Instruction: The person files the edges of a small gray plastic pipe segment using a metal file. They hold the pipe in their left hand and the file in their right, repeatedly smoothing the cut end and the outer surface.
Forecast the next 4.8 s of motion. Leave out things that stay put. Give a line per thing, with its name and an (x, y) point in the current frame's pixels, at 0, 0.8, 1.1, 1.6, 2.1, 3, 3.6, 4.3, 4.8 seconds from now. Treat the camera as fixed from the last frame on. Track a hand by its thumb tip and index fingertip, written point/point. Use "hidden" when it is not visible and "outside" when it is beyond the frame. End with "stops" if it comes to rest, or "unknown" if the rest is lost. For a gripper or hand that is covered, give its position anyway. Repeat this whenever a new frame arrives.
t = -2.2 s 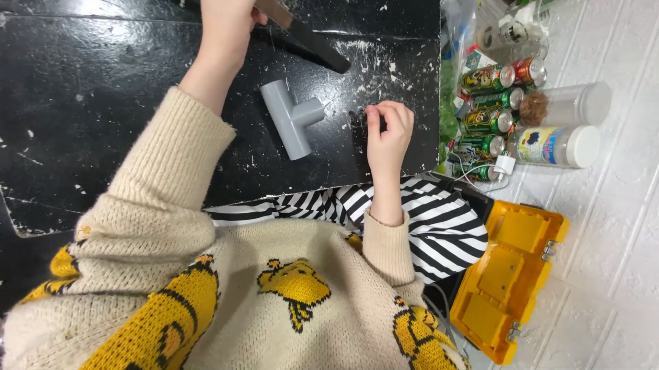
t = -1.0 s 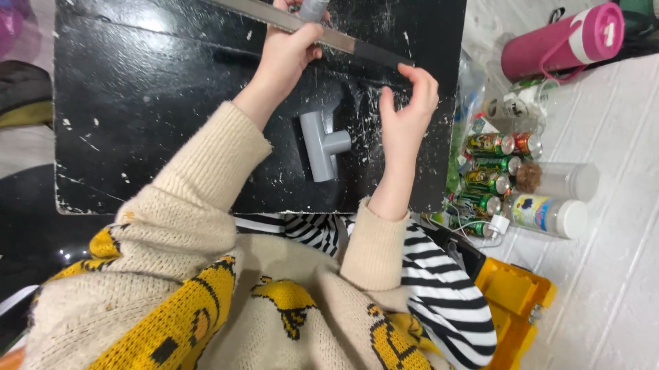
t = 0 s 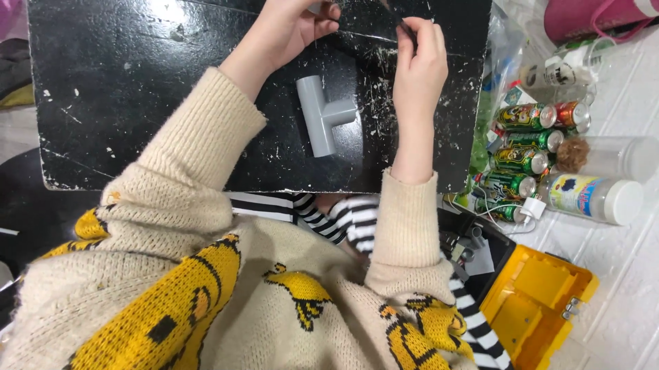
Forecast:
metal file blade with black handle: (393, 12) outside outside outside outside outside outside outside outside
short straight gray plastic pipe: (317, 7) outside outside outside outside outside outside outside outside
left hand: outside outside outside outside (343, 0)/outside outside outside (335, 2)/outside (341, 3)/outside
right hand: (405, 31)/(403, 26) outside outside (362, 13)/(371, 21) (368, 20)/(381, 27) (366, 12)/(376, 28) (364, 9)/(374, 29) (348, 8)/(364, 27) (351, 11)/(364, 20)

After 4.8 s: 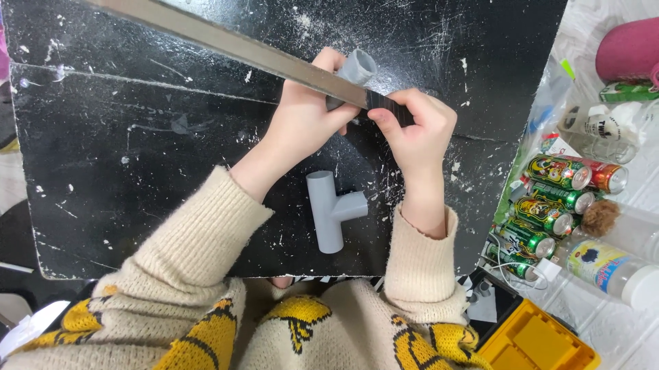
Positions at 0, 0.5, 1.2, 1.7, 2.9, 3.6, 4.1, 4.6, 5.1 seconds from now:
metal file blade with black handle: (263, 58) (286, 46) (278, 32) (298, 40) (278, 57) (296, 41) (311, 48) (322, 42) (333, 44)
short straight gray plastic pipe: (351, 75) (350, 57) (341, 54) (351, 56) (360, 81) (359, 67) (364, 74) stops
left hand: (361, 98)/(347, 87) (354, 81)/(349, 61) (347, 81)/(332, 40) (347, 76)/(347, 61) (348, 79)/(355, 112) (363, 96)/(359, 95) (363, 96)/(370, 94) (362, 95)/(371, 88) (362, 89)/(369, 87)
right hand: (372, 114)/(387, 107) (387, 106)/(400, 106) (372, 97)/(392, 110) (390, 98)/(396, 106) (403, 109)/(401, 114) (394, 98)/(401, 104) (404, 106)/(389, 115) (408, 105)/(391, 115) (407, 102)/(398, 117)

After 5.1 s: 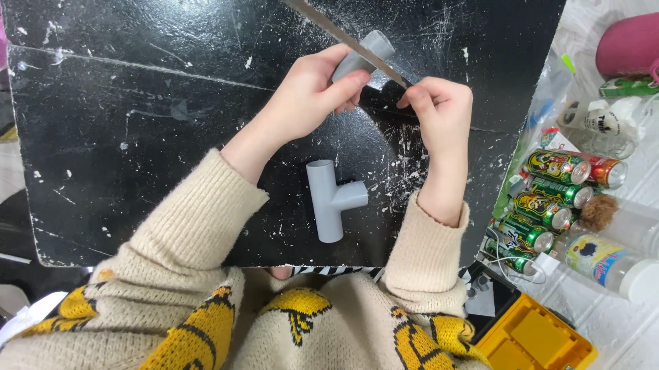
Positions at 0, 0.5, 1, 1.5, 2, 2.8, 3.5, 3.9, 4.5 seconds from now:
metal file blade with black handle: (335, 31) (308, 39) (430, 21) (359, 11) (389, 6) outside outside outside (398, 24)
short straight gray plastic pipe: (364, 58) (364, 63) (291, 5) (294, 12) (292, 12) (346, 54) (361, 55) (346, 47) (342, 60)
left hand: (364, 76)/(371, 74) (366, 89)/(373, 79) (304, 20)/outside (303, 21)/(283, 8) (301, 23)/(282, 5) (343, 76)/(343, 49) (353, 71)/(355, 50) (343, 66)/(342, 43) (340, 75)/(343, 53)
right hand: (409, 89)/(399, 107) (405, 90)/(398, 109) (463, 86)/(417, 94) (423, 76)/(405, 87) (436, 67)/(411, 84) (431, 63)/(410, 85) (433, 62)/(419, 95) (424, 66)/(430, 61) (452, 94)/(456, 82)

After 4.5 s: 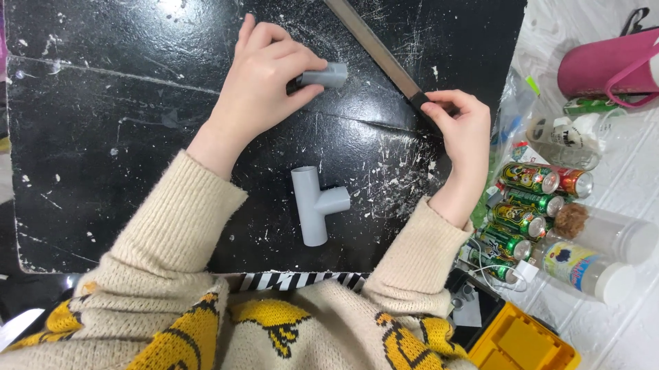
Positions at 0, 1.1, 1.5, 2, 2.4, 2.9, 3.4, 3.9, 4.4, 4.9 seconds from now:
metal file blade with black handle: (373, 46) (356, 72) (344, 77) (348, 65) (342, 88) (344, 73) (348, 72) (362, 54) (363, 52) (423, 117)
short straight gray plastic pipe: (322, 75) (328, 63) (318, 45) (326, 86) (325, 61) (311, 39) (315, 43) (308, 33) (303, 47) (288, 41)
left hand: (321, 89)/(322, 68) (326, 79)/(324, 56) (318, 56)/(307, 36) (319, 102)/(320, 84) (323, 74)/(317, 57) (312, 52)/(295, 36) (317, 56)/(305, 39) (308, 44)/(295, 31) (301, 56)/(295, 43) (286, 50)/(283, 35)
right hand: (424, 107)/(426, 96) (414, 103)/(409, 101) (409, 106)/(405, 105) (414, 103)/(409, 101) (410, 107)/(404, 105) (415, 102)/(411, 100) (419, 102)/(415, 100) (428, 94)/(425, 95) (431, 100)/(428, 101) (476, 155)/(468, 152)

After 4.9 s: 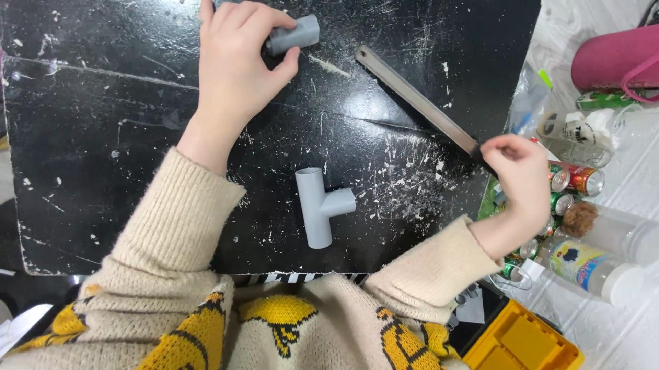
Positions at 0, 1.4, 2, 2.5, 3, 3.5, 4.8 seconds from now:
metal file blade with black handle: (432, 113) (405, 116) (402, 115) (400, 109) (402, 107) (405, 107) (334, 33)
short straight gray plastic pipe: (293, 35) (307, 55) (307, 48) (308, 44) (310, 40) (312, 40) (347, 57)
left hand: (292, 44)/(288, 29) (304, 66)/(299, 56) (308, 64)/(298, 51) (312, 60)/(298, 47) (310, 56)/(300, 38) (310, 58)/(300, 40) (345, 84)/(336, 59)
right hand: (487, 153)/(478, 150) (466, 148)/(466, 152) (465, 147)/(464, 148) (460, 143)/(458, 143) (452, 155)/(458, 145) (455, 155)/(458, 148) (385, 86)/(384, 85)

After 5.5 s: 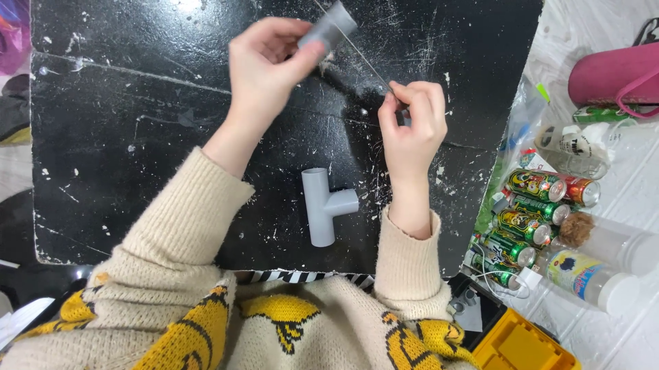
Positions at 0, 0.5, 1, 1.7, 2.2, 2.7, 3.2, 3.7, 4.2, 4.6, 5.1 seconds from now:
metal file blade with black handle: (348, 40) (334, 37) (357, 56) (339, 46) (371, 38) (298, 39) (300, 43) (301, 50) (285, 49) (304, 45) (299, 51)
short straight gray plastic pipe: (327, 31) (346, 54) (339, 41) (345, 55) (342, 63) (350, 65) (348, 69) (353, 76) stops
left hand: (321, 47)/(312, 31) (340, 75)/(335, 48) (329, 62)/(325, 38) (339, 82)/(329, 54) (342, 85)/(350, 64) (344, 83)/(358, 61) (350, 87)/(362, 71) (352, 92)/(363, 75) (348, 93)/(363, 75) (345, 91)/(363, 79) (350, 92)/(365, 72)
right hand: (395, 93)/(391, 90) (398, 93)/(398, 89) (398, 92)/(398, 88) (395, 92)/(396, 89) (395, 98)/(393, 93) (365, 106)/(371, 85) (363, 113)/(371, 75) (364, 111)/(367, 78) (363, 114)/(373, 72) (355, 108)/(372, 71) (360, 111)/(369, 74)

